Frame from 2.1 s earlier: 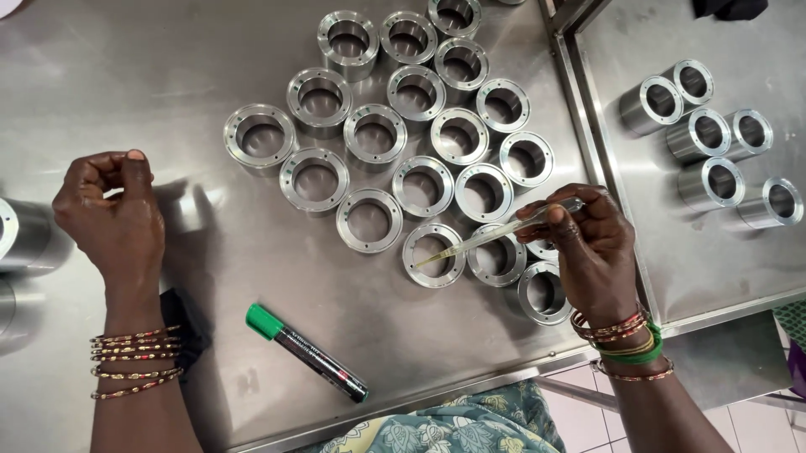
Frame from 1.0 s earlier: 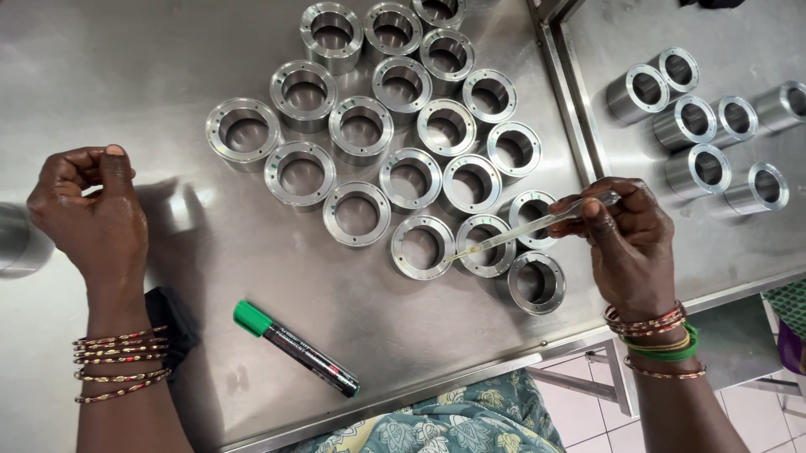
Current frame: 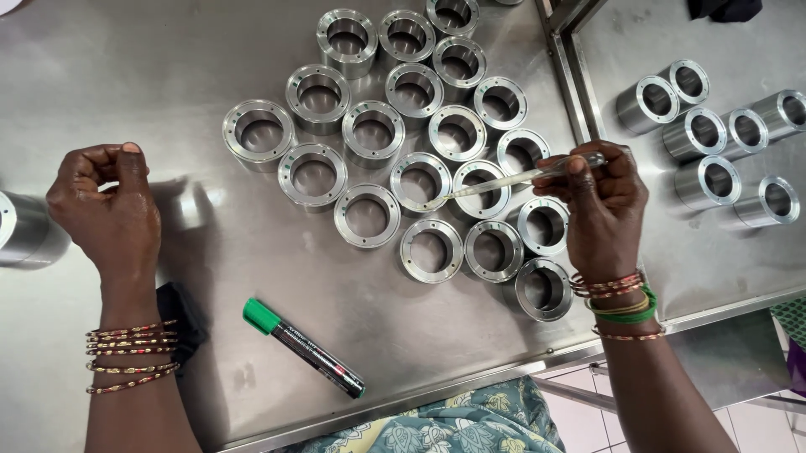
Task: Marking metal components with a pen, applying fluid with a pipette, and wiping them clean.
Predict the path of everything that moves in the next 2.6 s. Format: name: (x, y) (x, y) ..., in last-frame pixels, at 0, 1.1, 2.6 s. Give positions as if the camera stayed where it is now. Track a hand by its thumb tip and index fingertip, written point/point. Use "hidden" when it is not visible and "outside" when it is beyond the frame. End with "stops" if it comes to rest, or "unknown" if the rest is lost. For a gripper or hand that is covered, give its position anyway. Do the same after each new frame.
clear plastic pipette: (514, 180) (571, 217) outside
left hand: (131, 144)/(126, 155) (135, 145)/(138, 158) (157, 132)/(156, 132)
right hand: (577, 162)/(572, 151) (641, 205)/(637, 194) outside

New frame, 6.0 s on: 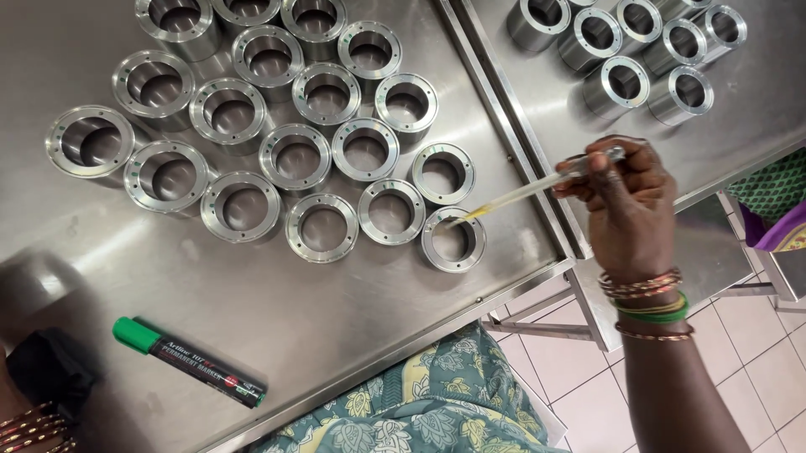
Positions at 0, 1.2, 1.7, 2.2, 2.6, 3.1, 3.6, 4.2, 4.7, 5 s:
clear plastic pipette: (531, 189) (478, 190) (484, 163) (451, 160) (461, 41) hidden hidden hidden hidden hidden
small folded black cloth: (53, 371) (53, 371) (53, 371) (53, 371) (53, 371) (53, 371) (52, 405) outside outside outside
right hand: (601, 161)/(596, 149) (539, 159)/(536, 146) (551, 132)/(549, 129) (513, 127)/(511, 114) (547, 24)/(552, 25) outside (72, 441)/(12, 431) outside outside outside

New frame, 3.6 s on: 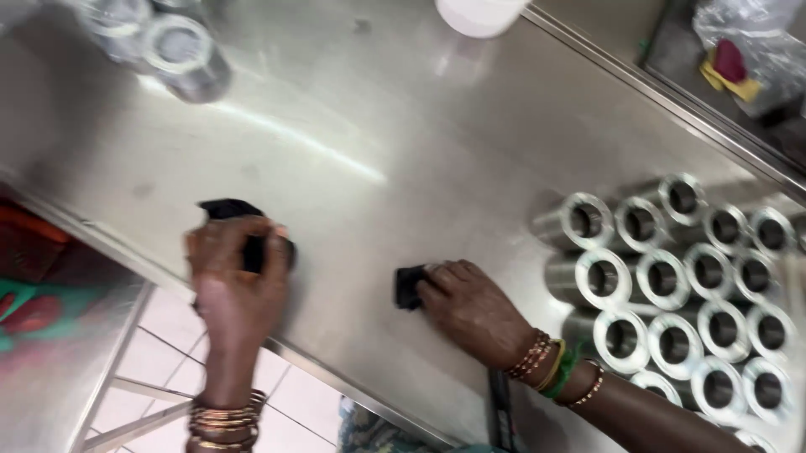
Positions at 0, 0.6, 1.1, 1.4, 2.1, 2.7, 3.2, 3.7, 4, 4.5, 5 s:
small folded black cloth: (416, 286) outside outside (782, 94) (603, 302) (552, 295) (738, 367) (582, 302) (571, 302) (752, 354) (603, 299)
large crumpled black cloth: (246, 242) (247, 263) (240, 259) (246, 244) (258, 261) stops
steel cylindrical sleeve: (583, 221) (583, 221) (583, 221) (583, 221) (579, 279) (537, 306) (318, 53) stops
steel cylindrical sleeve: (601, 278) (601, 278) (601, 278) (601, 278) (601, 278) (601, 278) (601, 278) (595, 319) (583, 302) (455, 124) (455, 124)
steel cylindrical sleeve: (639, 224) (639, 224) (639, 224) (639, 224) (639, 224) (639, 224) (639, 224) (639, 224) (639, 224) (641, 261) (610, 307)
left hand: (277, 232)/(267, 228) (307, 268)/(287, 260) (286, 263)/(271, 257) (322, 250)/(298, 234) (560, 305)/(606, 256) (570, 327)/(562, 267) (514, 277)/(550, 218) (558, 321)/(637, 312) (595, 323)/(568, 270) (599, 280)/(629, 226) (602, 318)/(579, 265)
right hand: (421, 320)/(416, 286) outside outside outside (628, 315)/(641, 292) (557, 284)/(532, 273) (778, 371)/(789, 355) (597, 281)/(575, 262) (587, 276)/(563, 258) (801, 351)/(805, 336) (623, 277)/(601, 259)

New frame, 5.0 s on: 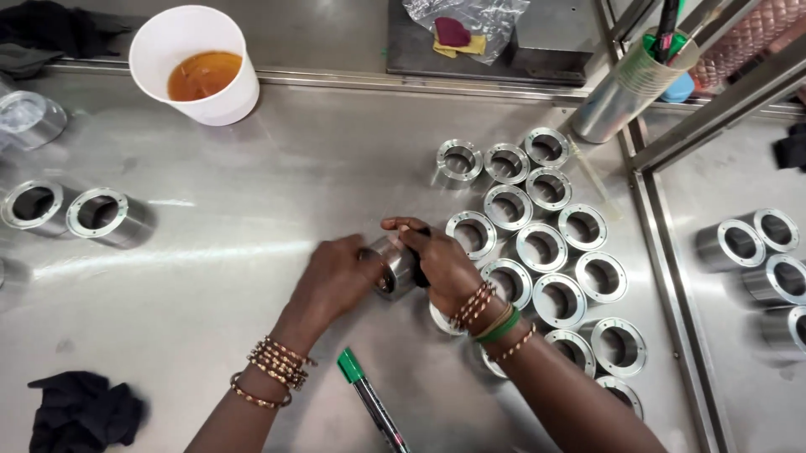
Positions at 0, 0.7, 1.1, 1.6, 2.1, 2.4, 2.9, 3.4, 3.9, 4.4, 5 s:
small folded black cloth: (419, 255) (568, 214) (449, 249) (439, 297) (404, 255) (405, 279) (449, 281) (412, 275) (433, 254) (409, 246) (405, 286)
steel cylindrical sleeve: (395, 267) (158, 206) stops
steel cylindrical sleeve: (470, 235) (458, 236) (434, 261) (268, 260) (97, 274) stops
steel cylindrical sleeve: (446, 315) (446, 315) (446, 315) (441, 304) (358, 284) (374, 300) (180, 292) (152, 295) stops
steel cylindrical sleeve: (506, 284) (506, 284) (506, 284) (506, 284) (506, 284) (506, 284) (461, 290) (396, 279) (355, 288) (193, 247) (193, 247)
steel cylindrical sleeve: (508, 206) (508, 206) (508, 206) (508, 206) (508, 206) (508, 206) (508, 206) (508, 206) (508, 206) (367, 279) (388, 294)
left hand: (405, 277)/(373, 243) (451, 269)/(455, 203) (428, 291)/(420, 234) (286, 283)/(258, 228) (359, 307)/(354, 249) (366, 272)/(341, 262) (258, 281)/(221, 236) (380, 313)/(389, 259) (374, 303)/(352, 258) (388, 309)/(363, 234) (382, 276)/(357, 262)
right hand: (404, 233)/(384, 228) (585, 196)/(583, 178) (436, 219)/(413, 215) (441, 276)/(426, 264) (409, 244)/(401, 229) (385, 254)/(363, 249) (451, 260)/(440, 246) (411, 249)/(395, 237) (448, 245)/(438, 229) (418, 228)/(405, 213) (400, 263)/(380, 260)

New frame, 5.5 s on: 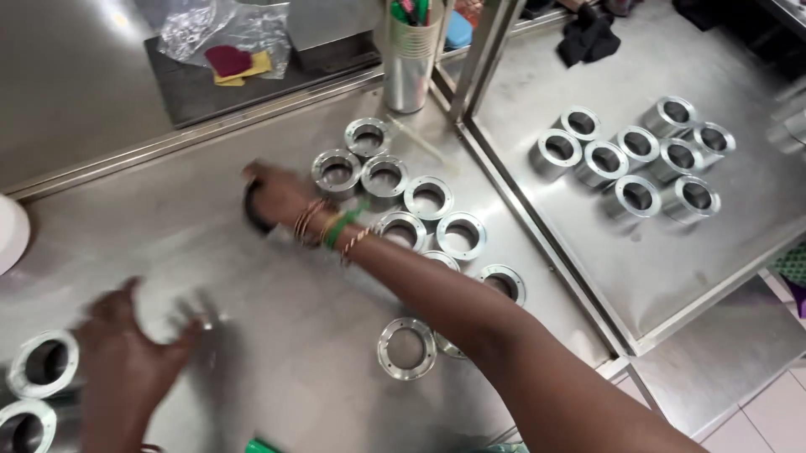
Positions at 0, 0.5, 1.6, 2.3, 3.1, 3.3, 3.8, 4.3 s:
small folded black cloth: (258, 205) (286, 319) (312, 272) (312, 291) (299, 305) (296, 317) (376, 167) (316, 271)
steel cylindrical sleeve: (147, 349) (6, 348) stops
steel cylindrical sleeve: (191, 317) (260, 329) (54, 412) stops
steel cylindrical sleeve: (336, 172) (336, 172) (253, 352) (251, 329) (57, 335) stops
steel cylindrical sleeve: (401, 234) (401, 234) (401, 234) (401, 234) (265, 330) (275, 344) (169, 367) outside
steel cylindrical sleeve: (384, 177) (384, 177) (384, 177) (384, 177) (384, 177) (384, 177) (389, 179) (242, 336)
left hand: (194, 322)/(137, 280) (275, 368)/(250, 318) (288, 365)/(236, 311) (291, 331)/(252, 301) (278, 350)/(274, 306) (257, 321)/(241, 349) (223, 369)/(177, 331) (272, 355)/(217, 308)
right hand: (260, 189)/(242, 172) (270, 302)/(253, 298) (313, 252)/(296, 247) (317, 270)/(301, 261) (277, 283)/(255, 286) (276, 300)/(255, 305) (374, 147)/(360, 138) (319, 250)/(303, 248)

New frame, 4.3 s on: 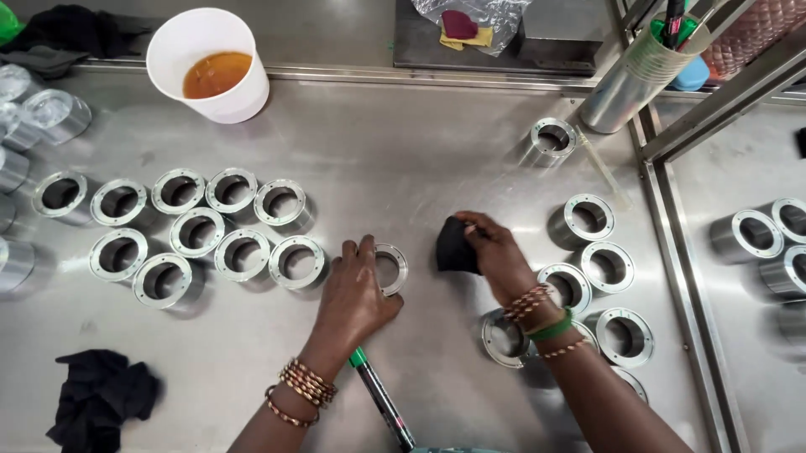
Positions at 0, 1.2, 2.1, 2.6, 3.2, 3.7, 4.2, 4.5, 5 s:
small folded black cloth: (456, 245) (464, 274) (493, 131) (469, 205) (373, 268) (404, 300) (417, 287) (404, 291) (390, 313)
steel cylindrical sleeve: (384, 269) (452, 282) (319, 217) (230, 173) (224, 182) (224, 182) hidden hidden hidden
steel cylindrical sleeve: (550, 140) (550, 140) (504, 134) (332, 260) (335, 281) (366, 296) (387, 311) (378, 308) (372, 299)
left hand: (393, 298)/(369, 236) (439, 266)/(413, 258) (338, 237)/(313, 192) (299, 199)/(268, 138) (339, 308)/(333, 253) (384, 308)/(363, 273) (405, 345)/(392, 287) (393, 338)/(382, 279) (406, 334)/(380, 270)
right hand: (468, 228)/(453, 220) (461, 241)/(438, 237) (501, 118)/(507, 97) (476, 194)/(471, 171) (374, 258)/(362, 242) (400, 280)/(381, 266) (431, 271)/(412, 251) (406, 274)/(394, 263) (411, 275)/(397, 261)

